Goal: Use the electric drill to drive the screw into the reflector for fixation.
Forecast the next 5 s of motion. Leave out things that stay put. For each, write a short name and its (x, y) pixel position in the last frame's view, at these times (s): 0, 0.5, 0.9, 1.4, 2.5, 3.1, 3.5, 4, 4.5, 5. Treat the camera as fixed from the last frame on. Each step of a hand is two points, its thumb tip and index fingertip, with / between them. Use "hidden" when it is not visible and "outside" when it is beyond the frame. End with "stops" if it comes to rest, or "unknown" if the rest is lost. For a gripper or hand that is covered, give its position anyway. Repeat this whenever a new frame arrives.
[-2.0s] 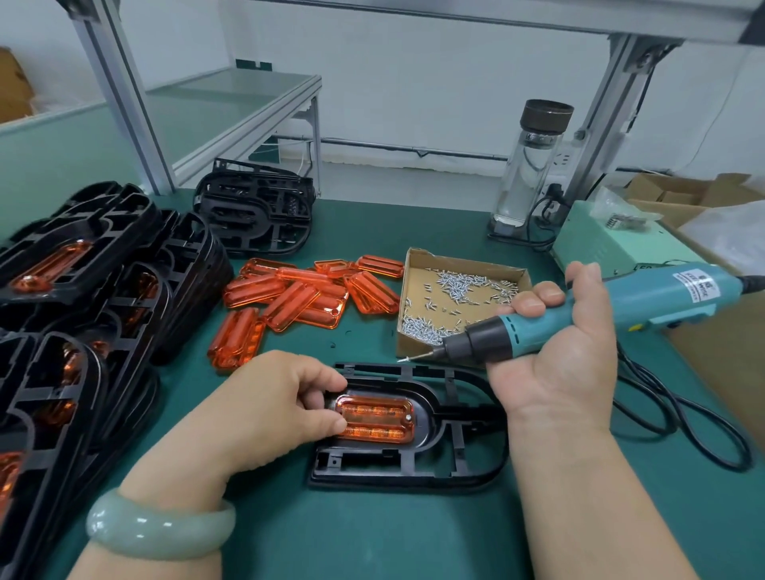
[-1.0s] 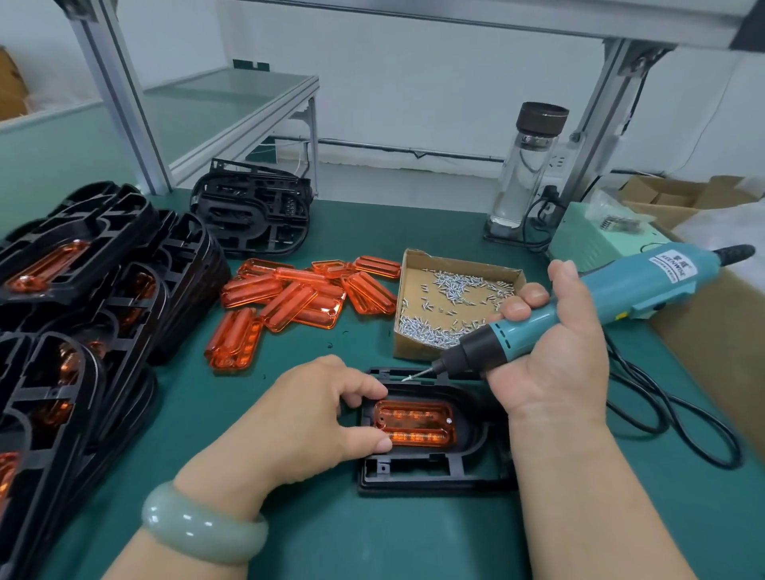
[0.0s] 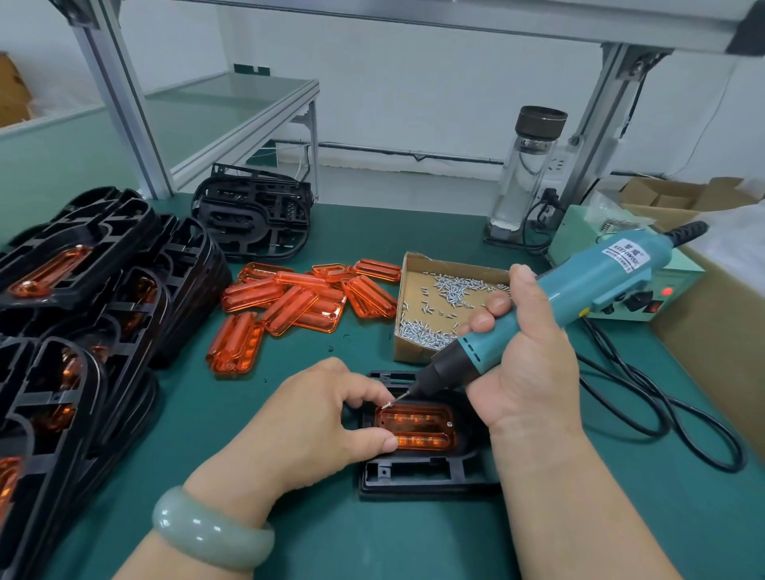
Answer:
teal electric screwdriver: (547, 306) (550, 302) (553, 290) (545, 288) (538, 283) (532, 275) (487, 249) (459, 240) (505, 255) (506, 260)
right hand: (512, 265)/(517, 282) (510, 262)/(513, 280) (499, 266)/(505, 272) (492, 268)/(496, 270) (472, 274)/(475, 269) (457, 281)/(462, 266) (399, 275)/(405, 256) (391, 270)/(389, 250) (421, 279)/(428, 265) (426, 278)/(428, 254)

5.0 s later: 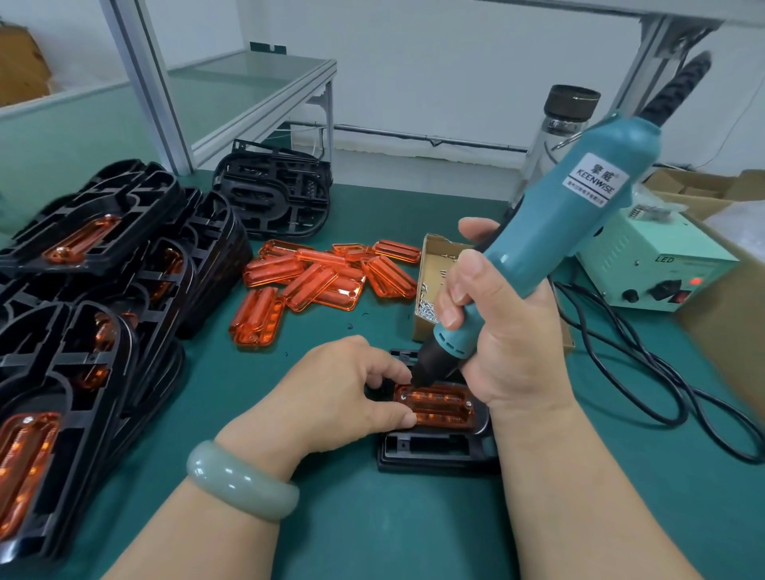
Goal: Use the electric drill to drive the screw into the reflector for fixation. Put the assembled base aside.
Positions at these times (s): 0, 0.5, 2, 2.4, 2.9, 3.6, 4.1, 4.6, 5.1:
teal electric screwdriver: (540, 237) (541, 240) (542, 270) (542, 277) (578, 282) (580, 285) (554, 289) (531, 293) (513, 299)
black plastic base with orange reflector: (459, 413) (459, 413) (456, 416) (456, 415) (454, 418) (402, 395) (113, 169) (92, 203) (97, 205)
left hand: (416, 415)/(416, 373) (418, 414)/(416, 371) (419, 421)/(413, 388) (413, 386)/(416, 368) (459, 470)/(456, 375) (406, 444)/(416, 339) (174, 181)/(104, 125) (144, 208)/(70, 210) (136, 212)/(90, 218)
right hand: (456, 254)/(458, 229) (457, 256)/(461, 228) (497, 239)/(497, 241) (526, 238)/(506, 245) (595, 231)/(557, 233) (643, 229)/(565, 235) (610, 226)/(537, 239) (550, 234)/(504, 250) (520, 238)/(486, 257)

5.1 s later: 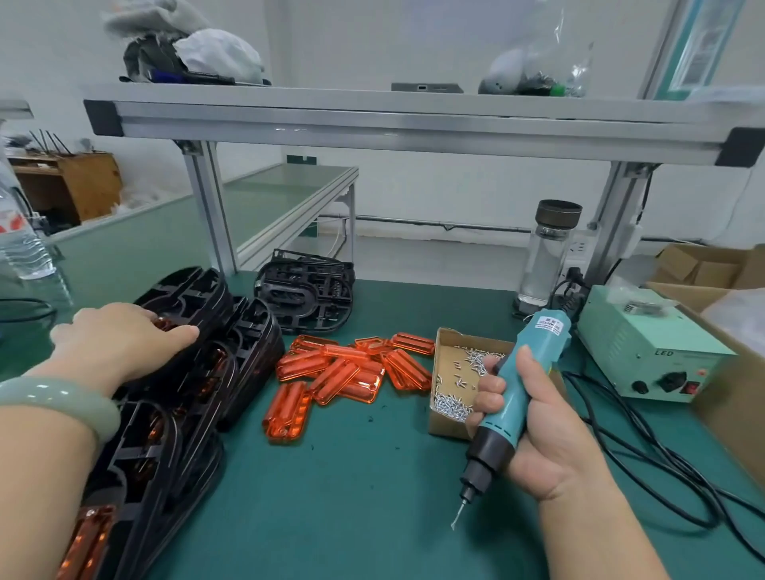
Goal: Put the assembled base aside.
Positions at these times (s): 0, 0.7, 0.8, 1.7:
teal electric screwdriver: (516, 397) (500, 400) (494, 400) (536, 431)
black plastic base with orange reflector: (167, 316) (221, 320) (226, 325) hidden
left hand: (197, 321)/(159, 325) (270, 325)/(219, 309) (270, 322)/(221, 303) (291, 256)/(258, 224)
right hand: (516, 342)/(489, 357) (496, 349)/(472, 365) (488, 355)/(466, 368) (509, 395)/(507, 412)

